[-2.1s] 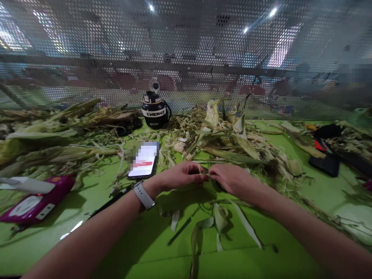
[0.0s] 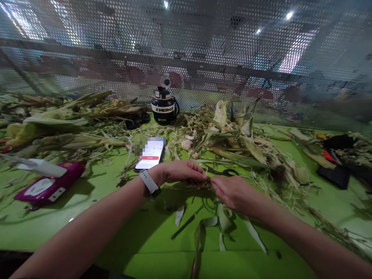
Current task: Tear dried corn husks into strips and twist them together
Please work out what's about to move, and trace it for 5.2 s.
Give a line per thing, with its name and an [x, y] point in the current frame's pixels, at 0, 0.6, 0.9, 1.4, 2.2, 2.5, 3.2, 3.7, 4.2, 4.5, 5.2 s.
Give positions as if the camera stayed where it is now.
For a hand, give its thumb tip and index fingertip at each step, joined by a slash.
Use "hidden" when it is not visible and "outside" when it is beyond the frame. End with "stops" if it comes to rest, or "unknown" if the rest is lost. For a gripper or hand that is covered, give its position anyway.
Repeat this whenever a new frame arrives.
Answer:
thin twisted corn husk strips: [209, 179] [220, 161] [219, 161] [216, 164] [211, 171] [215, 166] [222, 165] [217, 169] [214, 172] [208, 162] [205, 158]
left hand: [211, 179]/[205, 184] [224, 169]/[228, 162] [222, 168]/[227, 169] [221, 167]/[220, 167] [214, 163]/[211, 169] [218, 170]/[219, 178] [222, 173]/[222, 181] [211, 177]/[216, 182] [200, 181]/[206, 188] [208, 164]/[206, 170] [205, 152]/[204, 155]
right hand: [214, 186]/[214, 189] [224, 163]/[221, 166] [222, 164]/[221, 169] [219, 167]/[218, 172] [219, 171]/[221, 175] [216, 169]/[214, 164] [223, 168]/[220, 165] [216, 171]/[220, 169] [214, 171]/[218, 172] [229, 169]/[222, 161] [241, 149]/[242, 155]

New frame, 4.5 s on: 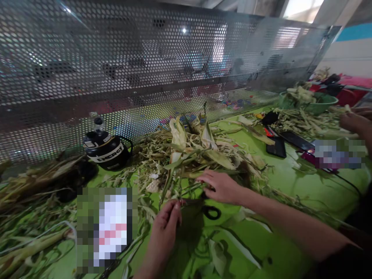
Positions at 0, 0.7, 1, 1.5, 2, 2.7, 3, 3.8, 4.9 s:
thin twisted corn husk strips: [184, 197] [178, 198] [174, 197] [167, 197] [175, 194] [162, 196] [155, 194] [187, 193] [182, 199]
left hand: [183, 205]/[185, 208] [174, 200]/[175, 198] [168, 198]/[170, 196] [162, 194]/[166, 193] [169, 197]/[172, 200] [152, 194]/[156, 195] [142, 193]/[145, 193] [184, 192]/[185, 196] [182, 194]/[183, 202]
right hand: [205, 192]/[197, 186] [208, 166]/[211, 170] [197, 192]/[188, 191] [191, 156]/[195, 158] [182, 192]/[181, 189] [200, 176]/[200, 177] [202, 180]/[203, 181] [193, 187]/[193, 185] [191, 182]/[196, 180]

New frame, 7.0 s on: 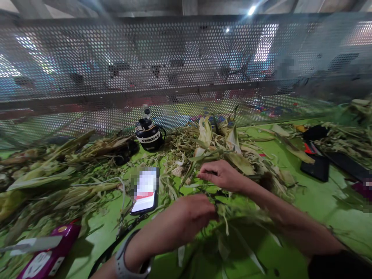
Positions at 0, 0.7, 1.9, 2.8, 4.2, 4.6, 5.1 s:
thin twisted corn husk strips: [217, 205] [183, 177] [192, 179] [198, 212] [187, 181] [190, 179] [190, 177]
left hand: [206, 211]/[210, 224] [179, 169]/[181, 177] [187, 178]/[190, 184] [182, 220]/[183, 232] [185, 172]/[185, 181] [189, 172]/[191, 177] [187, 172]/[191, 176]
right hand: [200, 178]/[202, 180] [193, 187]/[197, 196] [195, 178]/[202, 187] [202, 180]/[212, 184] [203, 169]/[207, 179] [193, 178]/[199, 176] [194, 170]/[199, 175]

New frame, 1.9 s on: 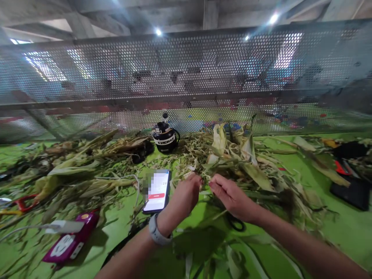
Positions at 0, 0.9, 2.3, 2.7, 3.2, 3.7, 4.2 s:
thin twisted corn husk strips: [205, 186] [209, 222] [200, 188] [203, 186] [203, 184] [203, 189] [208, 190]
left hand: [198, 184]/[201, 191] [192, 228]/[192, 241] [198, 178]/[197, 187] [202, 179]/[204, 184] [200, 179]/[203, 183] [200, 181]/[199, 178] [205, 194]/[206, 190]
right hand: [208, 186]/[215, 196] [215, 189]/[225, 194] [218, 178]/[221, 188] [206, 185]/[212, 184] [208, 177]/[212, 183] [205, 189]/[212, 198] [211, 188]/[216, 195]

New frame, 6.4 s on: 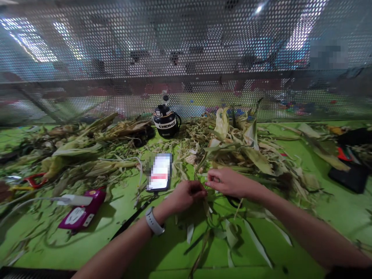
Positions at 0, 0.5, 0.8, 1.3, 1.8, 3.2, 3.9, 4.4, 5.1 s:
right hand: [208, 185]/[210, 187] [213, 192]/[214, 194] [212, 190]/[213, 193] [207, 193]/[210, 194] [202, 189]/[205, 188] [213, 201]/[208, 196] [215, 198]/[214, 199] [216, 204]/[214, 206] [212, 200]/[206, 197]

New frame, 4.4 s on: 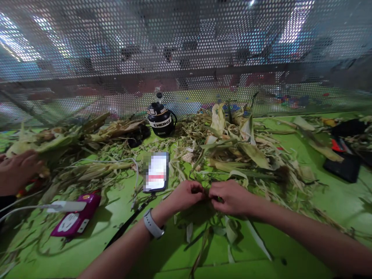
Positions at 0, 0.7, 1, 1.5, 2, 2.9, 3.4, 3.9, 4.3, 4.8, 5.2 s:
thin twisted corn husk strips: [206, 193] [203, 192] [203, 192] [207, 195] [206, 191] [204, 189] [204, 188] [204, 190] [203, 189] [206, 187] [206, 185]
left hand: [203, 197]/[205, 198] [200, 198]/[201, 192] [201, 200]/[201, 194] [202, 195]/[205, 197] [200, 196]/[205, 197] [198, 195]/[203, 195] [197, 193]/[201, 197] [197, 193]/[201, 195] [197, 192]/[201, 195] [199, 191]/[202, 192] [195, 191]/[199, 192]
right hand: [215, 201]/[213, 203] [210, 197]/[204, 194] [212, 199]/[206, 197] [210, 200]/[209, 197] [210, 196]/[207, 194] [207, 192]/[201, 189] [207, 191]/[202, 188] [206, 190]/[202, 190] [208, 189]/[202, 190] [216, 188]/[211, 189] [219, 184]/[216, 187]

